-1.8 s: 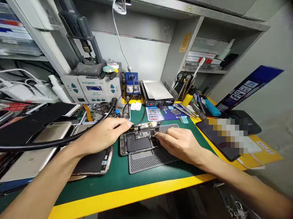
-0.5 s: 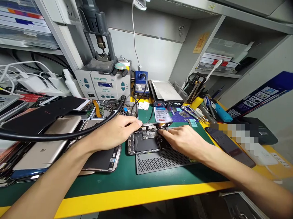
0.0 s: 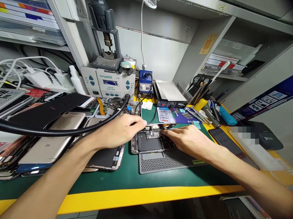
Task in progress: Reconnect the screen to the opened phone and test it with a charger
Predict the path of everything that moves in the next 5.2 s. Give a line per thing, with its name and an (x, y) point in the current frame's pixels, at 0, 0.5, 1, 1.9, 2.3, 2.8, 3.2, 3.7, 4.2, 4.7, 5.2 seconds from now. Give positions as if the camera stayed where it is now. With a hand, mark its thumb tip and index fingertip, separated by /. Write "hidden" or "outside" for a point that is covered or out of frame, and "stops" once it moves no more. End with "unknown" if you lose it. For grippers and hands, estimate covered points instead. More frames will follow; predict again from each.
phone screen assembly: (159, 126) (159, 126) (159, 126) (160, 127) (160, 128) (151, 129) (151, 129) (150, 129) (146, 130) (146, 128) (148, 130)
left hand: (148, 122)/(145, 133) (147, 123)/(146, 131) (148, 123)/(145, 133) (150, 123)/(149, 132) (149, 124)/(148, 132) (145, 124)/(131, 131) (144, 124)/(131, 130) (144, 125)/(129, 129) stops
right hand: (176, 136)/(165, 134) (174, 136)/(163, 132) (178, 135)/(170, 131) (190, 143)/(185, 141) (158, 144)/(152, 145) (153, 135)/(157, 140) (155, 136)/(156, 142) (157, 138)/(156, 142) (150, 136)/(158, 140) (149, 137)/(159, 138) (154, 139)/(154, 140)

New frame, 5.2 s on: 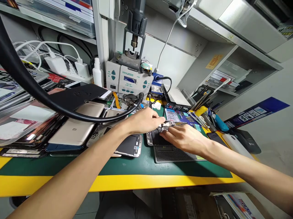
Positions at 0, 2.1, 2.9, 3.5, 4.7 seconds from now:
small black flex cable component: hidden (194, 132) (180, 133) (179, 135) (176, 134)
left hand: (165, 121)/(152, 121) (168, 120)/(154, 127) (168, 121)/(160, 127) unknown
right hand: (168, 135)/(166, 136) (193, 136)/(191, 130) (183, 136)/(183, 139) (183, 137)/(180, 133) (182, 139)/(173, 131)

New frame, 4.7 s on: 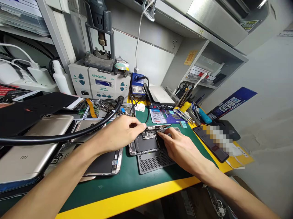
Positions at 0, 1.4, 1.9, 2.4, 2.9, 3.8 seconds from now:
right hand: (168, 141)/(158, 133) (164, 137)/(160, 132) (169, 136)/(166, 134) (163, 135)/(165, 140) (162, 134)/(165, 138) (162, 133)/(167, 137)

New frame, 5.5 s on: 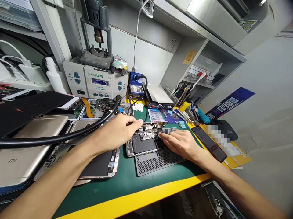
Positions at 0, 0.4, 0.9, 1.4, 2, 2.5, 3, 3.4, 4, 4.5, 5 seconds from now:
left hand: (144, 122)/(137, 132) (144, 121)/(137, 132) (144, 122)/(139, 131) (144, 122)/(140, 131) (144, 122)/(139, 132) (144, 121)/(134, 134) (143, 121)/(130, 132) (143, 122)/(132, 133) (142, 121)/(129, 131) stops
right hand: (164, 138)/(161, 137) (163, 136)/(159, 134) (163, 135)/(160, 135) (163, 136)/(158, 134) (160, 136)/(158, 134) (160, 136)/(159, 136) (161, 137)/(157, 135) (161, 137)/(162, 139) (162, 137)/(157, 133) stops

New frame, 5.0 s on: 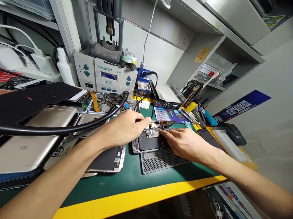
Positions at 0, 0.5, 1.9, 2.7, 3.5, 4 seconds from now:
small black flex cable component: hidden hidden (171, 130) (169, 138) hidden hidden
right hand: (170, 138)/(161, 133) (171, 139)/(161, 132) (174, 151)/(173, 114) (176, 148)/(169, 137) (174, 144)/(162, 135) (174, 146)/(161, 135)

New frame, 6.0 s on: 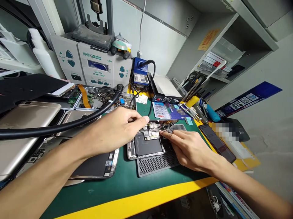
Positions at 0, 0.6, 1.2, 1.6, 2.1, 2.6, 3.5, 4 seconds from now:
left hand: (150, 118)/(139, 132) (150, 118)/(138, 131) (148, 119)/(132, 130) stops
right hand: (175, 144)/(161, 135) (175, 142)/(162, 136) (161, 148)/(147, 138) (162, 150)/(149, 140) (160, 150)/(148, 141) (155, 150)/(148, 146) (159, 149)/(148, 141) (157, 149)/(147, 143)

